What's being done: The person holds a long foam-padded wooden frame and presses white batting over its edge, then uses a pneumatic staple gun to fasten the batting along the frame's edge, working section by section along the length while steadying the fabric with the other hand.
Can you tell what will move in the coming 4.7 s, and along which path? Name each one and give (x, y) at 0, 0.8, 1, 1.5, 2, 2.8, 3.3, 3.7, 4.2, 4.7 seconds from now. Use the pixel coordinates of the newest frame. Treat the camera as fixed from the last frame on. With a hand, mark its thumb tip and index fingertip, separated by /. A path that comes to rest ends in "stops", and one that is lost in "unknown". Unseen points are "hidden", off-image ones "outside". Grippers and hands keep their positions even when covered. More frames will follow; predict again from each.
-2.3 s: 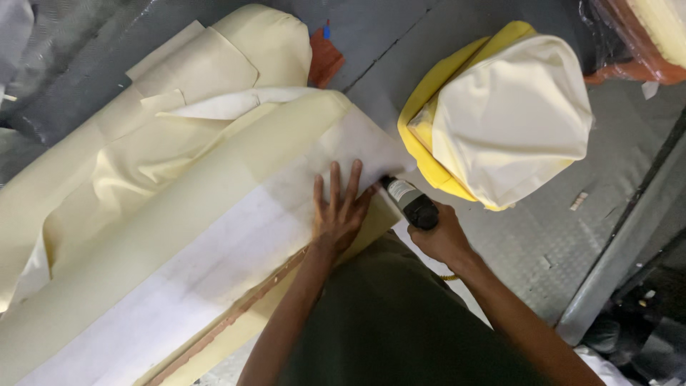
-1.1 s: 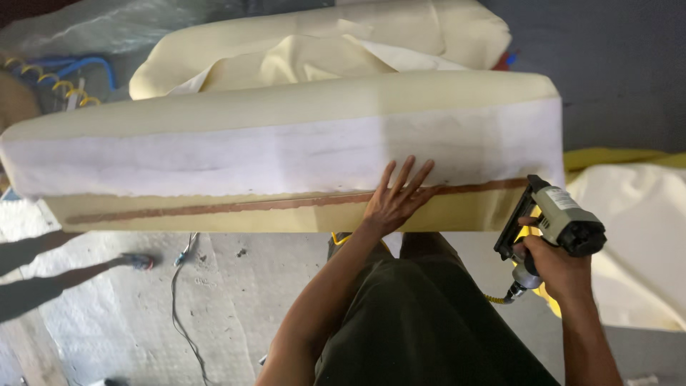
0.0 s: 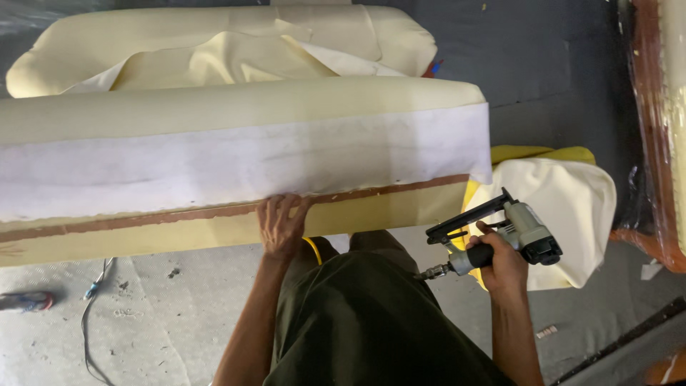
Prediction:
pneumatic staple gun: (509, 234) (492, 223) (495, 216) (495, 199) (452, 125) (463, 158) (465, 247) (422, 246) (376, 249) (374, 241)
long padded frame with cream and white fabric cover: (236, 166) (215, 169) (209, 170) (194, 180) (202, 170) (190, 167) (218, 168) (227, 167) (213, 163) (231, 169)
left hand: (299, 206)/(306, 197) (319, 211)/(319, 198) (317, 213)/(320, 198) (313, 203)/(314, 193) (308, 191)/(299, 192) (298, 192)/(295, 193) (295, 200)/(292, 201) (294, 202)/(293, 199) (301, 201)/(300, 194) (304, 193)/(301, 189)
right hand: (485, 236)/(489, 223) (471, 228)/(479, 210) (472, 221)/(473, 207) (475, 206)/(486, 175) (438, 134)/(436, 96) (456, 166)/(457, 133) (461, 248)/(465, 229) (417, 244)/(420, 224) (374, 248)/(387, 224) (358, 231)/(355, 224)

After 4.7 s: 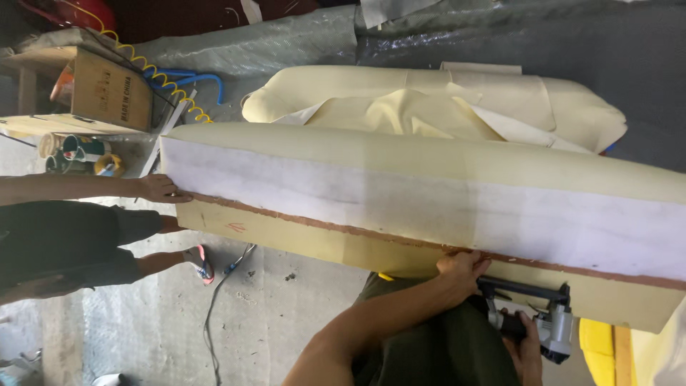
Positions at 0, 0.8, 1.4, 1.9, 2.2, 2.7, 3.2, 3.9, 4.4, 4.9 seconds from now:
pneumatic staple gun: (541, 320) (536, 303) (554, 311) stops
long padded frame with cream and white fabric cover: (413, 209) (397, 201) (399, 205) (400, 203) (388, 211) (390, 208) (393, 206) stops
left hand: (480, 248)/(474, 244) (480, 257)/(470, 248) (471, 259)/(472, 259) (451, 231)/(450, 216) (438, 289)/(451, 283) (442, 258)/(455, 247) (444, 256)/(457, 199) (450, 252)/(453, 201) (450, 248)/(454, 203) (450, 246)/(455, 202)
right hand: (522, 303)/(515, 294) (520, 326)/(519, 332) (481, 260)/(493, 262) (479, 257)/(497, 264) (473, 282)/(483, 263) (483, 261)/(495, 258) (475, 256)/(488, 261) (460, 249)/(477, 257) stops

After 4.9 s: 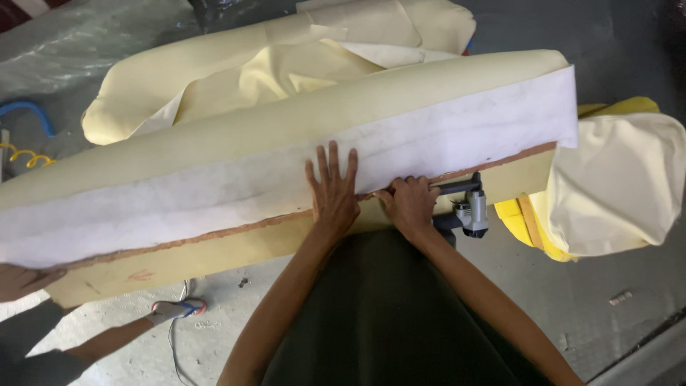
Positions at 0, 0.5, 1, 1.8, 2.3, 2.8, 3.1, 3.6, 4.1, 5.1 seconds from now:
pneumatic staple gun: (467, 208) (467, 208) (467, 208) (467, 208) (467, 208) (467, 208) (467, 208) (470, 216) (490, 226) (381, 229)
long padded frame with cream and white fabric cover: (300, 177) (288, 178) (287, 180) (288, 180) (295, 175) (295, 185) (297, 182) (325, 179) (320, 171) (299, 182)
left hand: (366, 191)/(352, 149) (363, 193)/(353, 150) (354, 205)/(343, 158) (364, 194)/(350, 152) (361, 192)/(352, 154) (361, 196)/(351, 154) (356, 193)/(351, 152) (361, 196)/(351, 154) (350, 196)/(349, 155) (359, 199)/(350, 157)
right hand: (377, 193)/(393, 193) (371, 194)/(387, 193) (370, 195)/(387, 194) (369, 194)/(385, 185) (368, 194)/(383, 184) (412, 205)/(418, 202) (465, 227)/(463, 230) (455, 217)/(456, 214) (451, 239)/(463, 221) (379, 248)/(384, 242)

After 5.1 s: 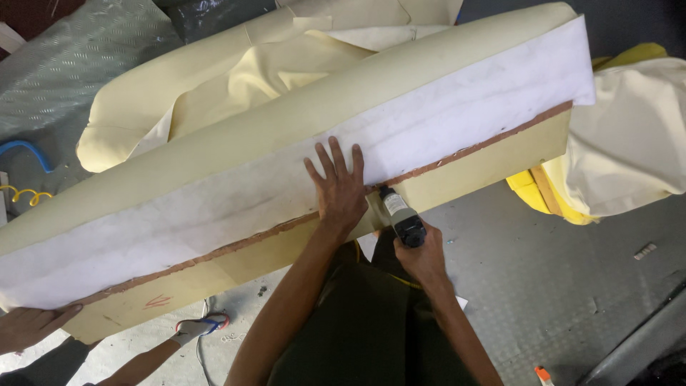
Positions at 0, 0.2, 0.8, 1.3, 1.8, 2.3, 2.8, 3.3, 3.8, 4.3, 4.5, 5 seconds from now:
pneumatic staple gun: (401, 216) (402, 212) (395, 215) (397, 215) (399, 214) (398, 215) (395, 210) (391, 179) (398, 183) (476, 229) (505, 247) (539, 294)
long padded frame with cream and white fabric cover: (305, 180) (306, 179) (301, 177) (303, 176) (300, 177) (304, 178) (305, 176) (317, 167) (324, 167) (316, 175) (317, 178) (303, 188)
left hand: (370, 189)/(355, 146) (370, 188)/(355, 146) (369, 188)/(355, 145) (368, 187)/(354, 144) (372, 187)/(354, 145) (372, 187)/(354, 144) (363, 184)/(354, 145) (365, 181)/(354, 150) (365, 185)/(355, 152) (377, 186)/(356, 142) (377, 181)/(345, 127) (384, 229)/(383, 223)
right hand: (399, 237)/(403, 229) (397, 234)/(402, 229) (394, 234)/(400, 228) (396, 230)/(400, 226) (397, 232)/(402, 227) (397, 232)/(402, 230) (393, 230)/(394, 221) (386, 235)/(392, 209) (390, 238)/(396, 209) (442, 246)/(444, 226) (462, 251)/(473, 225) (509, 281)/(525, 265)

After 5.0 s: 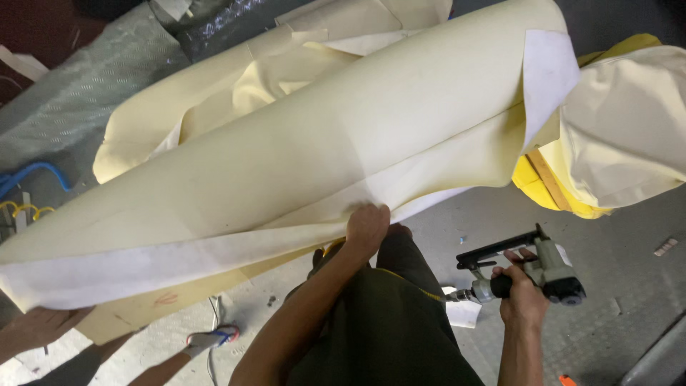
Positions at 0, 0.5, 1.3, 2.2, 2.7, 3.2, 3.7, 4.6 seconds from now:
pneumatic staple gun: (531, 270) (537, 286) (526, 191) (529, 153) (498, 168) (500, 162) (487, 155) (479, 158)
long padded frame with cream and white fabric cover: (300, 188) (306, 192) (320, 163) (348, 147) (345, 144) (347, 149) (338, 150) (347, 149)
left hand: (381, 224)/(380, 219) (376, 225)/(376, 218) (441, 148)/(421, 102) (474, 116)/(444, 64) (461, 75)/(456, 49) (462, 135)/(453, 73) (452, 139)/(453, 70) (452, 131)/(456, 72)
right hand: (508, 268)/(523, 251) (515, 282)/(531, 266) (502, 207)/(513, 178) (514, 169)/(508, 162) (491, 186)/(486, 177) (496, 182)/(489, 174) (484, 175)/(480, 169) (477, 176)/(480, 173)

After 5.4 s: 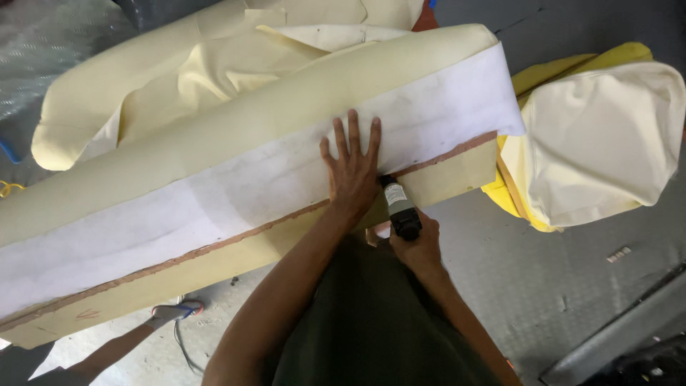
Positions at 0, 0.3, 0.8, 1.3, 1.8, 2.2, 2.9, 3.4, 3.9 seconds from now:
pneumatic staple gun: (400, 209) (420, 212) (502, 251) (530, 283) (529, 265) (525, 257) (490, 247) (476, 228) (418, 194)
long padded frame with cream and white fabric cover: (263, 182) (251, 193) (242, 211) (244, 200) (238, 198) (232, 203) (249, 193) (235, 197) (243, 176)
left hand: (372, 172)/(375, 123) (377, 176)/(370, 114) (375, 198)/(376, 190) (385, 219)/(383, 220) (385, 219)/(384, 216) (392, 204)/(393, 196) (410, 100)/(402, 78) (313, 180)/(286, 159) (183, 248)/(161, 252)
right hand: (395, 224)/(400, 215) (410, 232)/(411, 225) (479, 254)/(493, 232) (511, 275)/(531, 261) (506, 262)/(526, 245) (502, 252)/(521, 234) (468, 259)/(480, 229) (450, 243)/(456, 212) (396, 216)/(392, 190)

